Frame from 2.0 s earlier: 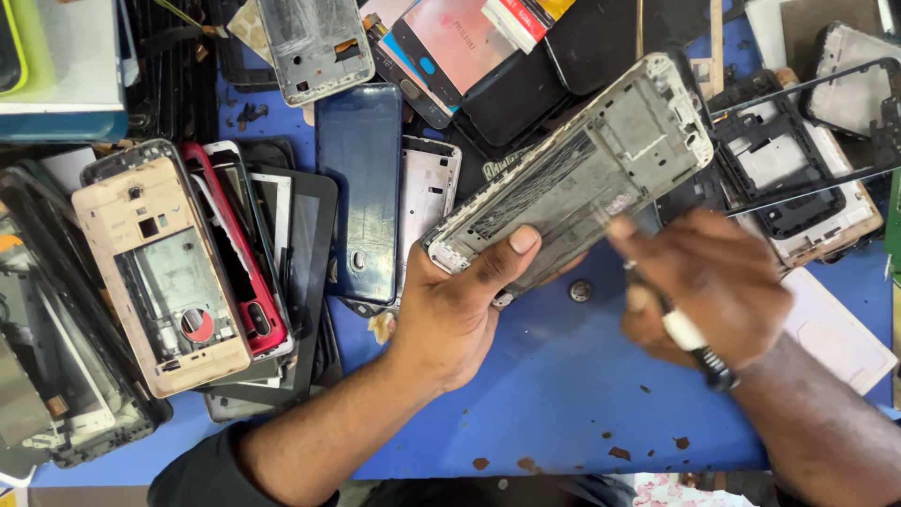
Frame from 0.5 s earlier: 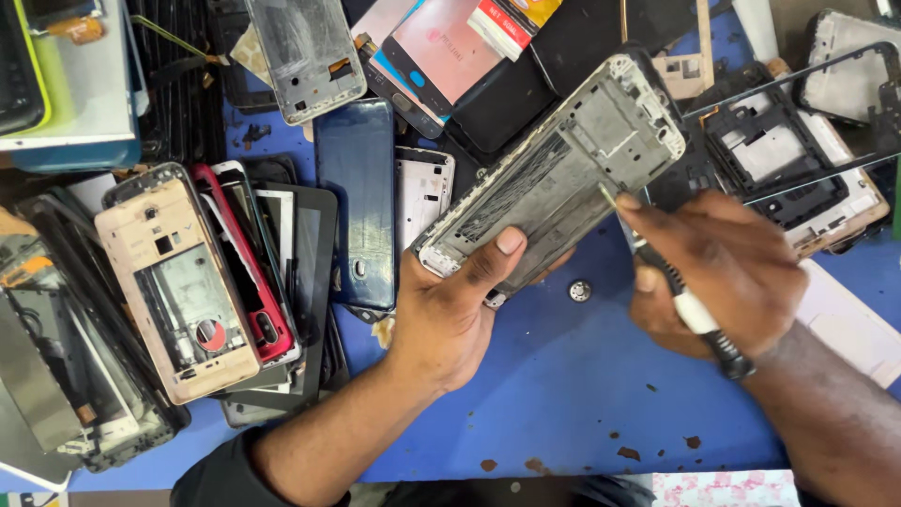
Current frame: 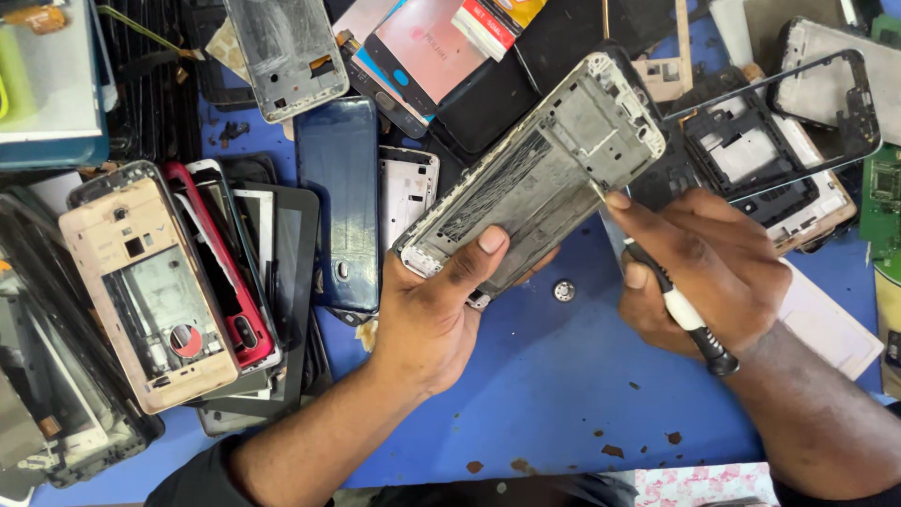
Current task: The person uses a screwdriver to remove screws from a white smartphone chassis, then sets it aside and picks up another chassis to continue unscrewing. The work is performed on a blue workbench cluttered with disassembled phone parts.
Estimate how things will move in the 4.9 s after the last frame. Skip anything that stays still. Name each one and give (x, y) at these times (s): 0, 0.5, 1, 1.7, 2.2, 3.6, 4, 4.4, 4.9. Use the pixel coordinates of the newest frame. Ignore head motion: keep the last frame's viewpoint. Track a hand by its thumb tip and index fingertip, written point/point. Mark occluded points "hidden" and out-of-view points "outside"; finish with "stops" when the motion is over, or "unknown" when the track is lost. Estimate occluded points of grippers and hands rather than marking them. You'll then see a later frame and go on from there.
black and white screwdriver: (670, 293) (675, 296) (714, 357) (655, 344) (638, 327) (651, 342) (664, 332) (667, 327) (662, 324)
white-edged smartphone chassis: (532, 180) (539, 182) (570, 211) (565, 210) (544, 186) (555, 194) stops
left hand: (499, 238)/(512, 194) (497, 244)/(511, 198) (514, 280)/(529, 239) (513, 271)/(524, 237) (496, 250)/(512, 200) (501, 259)/(516, 208) (504, 257)/(524, 209) (501, 253)/(517, 204) (500, 248)/(526, 204)
right hand: (617, 256)/(609, 207) (611, 264)/(601, 216) (692, 318)/(672, 266) (638, 304)/(629, 261) (600, 276)/(600, 249) (619, 288)/(604, 264) (620, 287)/(611, 260) (627, 282)/(618, 258) (625, 275)/(616, 251)

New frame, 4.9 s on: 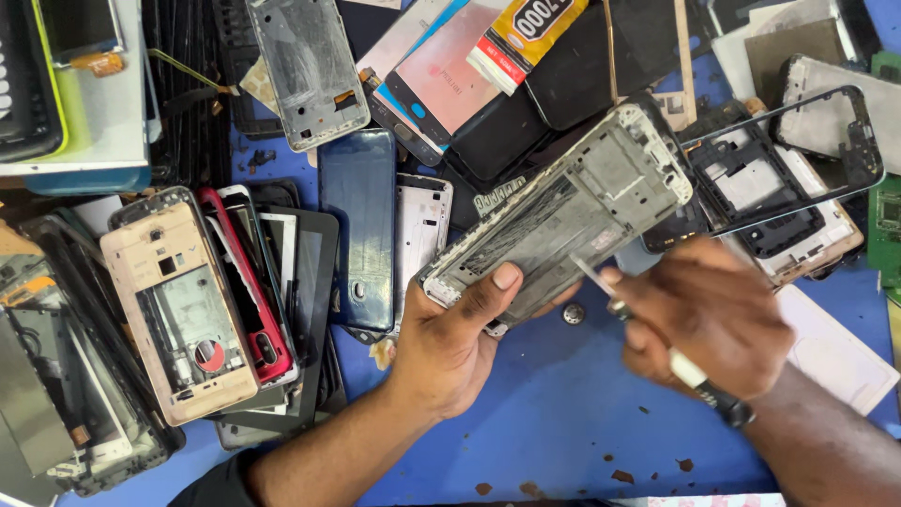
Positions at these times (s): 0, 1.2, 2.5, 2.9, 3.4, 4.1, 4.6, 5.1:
black and white screwdriver: (667, 349) (656, 353) (610, 378) (696, 338) (684, 351) (631, 384) (697, 328) (749, 234)
white-edged smartphone chassis: (559, 218) (552, 217) (555, 215) (565, 221) (574, 233) (553, 191) (537, 199) (582, 246)
left hand: (510, 274)/(535, 231) (509, 272)/(529, 227) (500, 275)/(536, 235) (503, 282)/(541, 235) (525, 304)/(545, 253) (489, 271)/(521, 223) (467, 240)/(520, 205) (459, 260)/(560, 264)
right hand: (631, 301)/(622, 278) (599, 309)/(600, 290) (583, 345)/(589, 307) (635, 306)/(639, 276) (630, 310)/(638, 275) (573, 361)/(571, 327) (653, 285)/(659, 232) (673, 211)/(703, 174)

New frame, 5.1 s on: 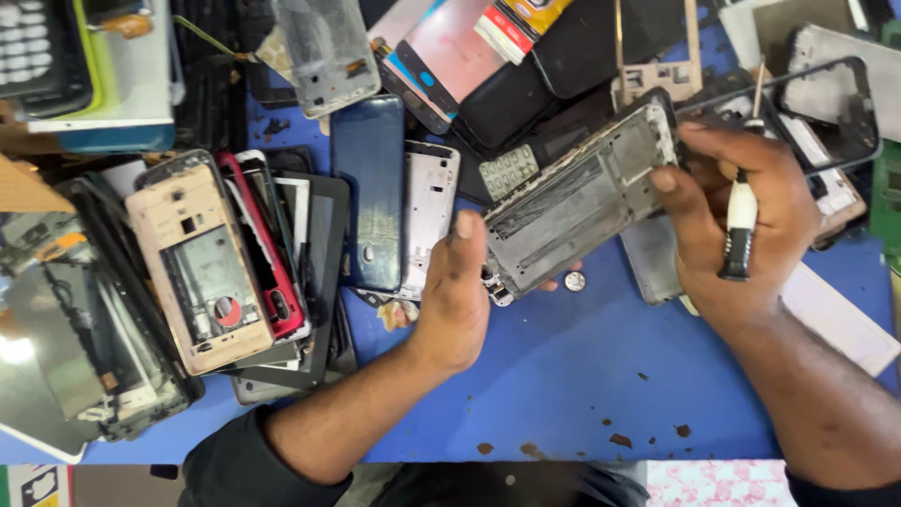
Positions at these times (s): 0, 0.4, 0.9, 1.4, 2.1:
black and white screwdriver: (743, 190) (788, 188) (882, 188) (849, 152) (707, 235)
white-edged smartphone chassis: (580, 200) (619, 198) (723, 138) (720, 88) (713, 91)
grey metal smartphone chassis: hidden (595, 147) (562, 128) (558, 108) (621, 138)
left hand: (463, 212)/(560, 223) (494, 223)/(546, 204) (449, 189)/(506, 146) (480, 209)/(497, 151) (547, 248)/(552, 198)
right hand: (670, 169)/(701, 133) (723, 145)/(753, 120) (863, 108)/(845, 77) (820, 99)/(798, 95) (643, 211)/(671, 154)

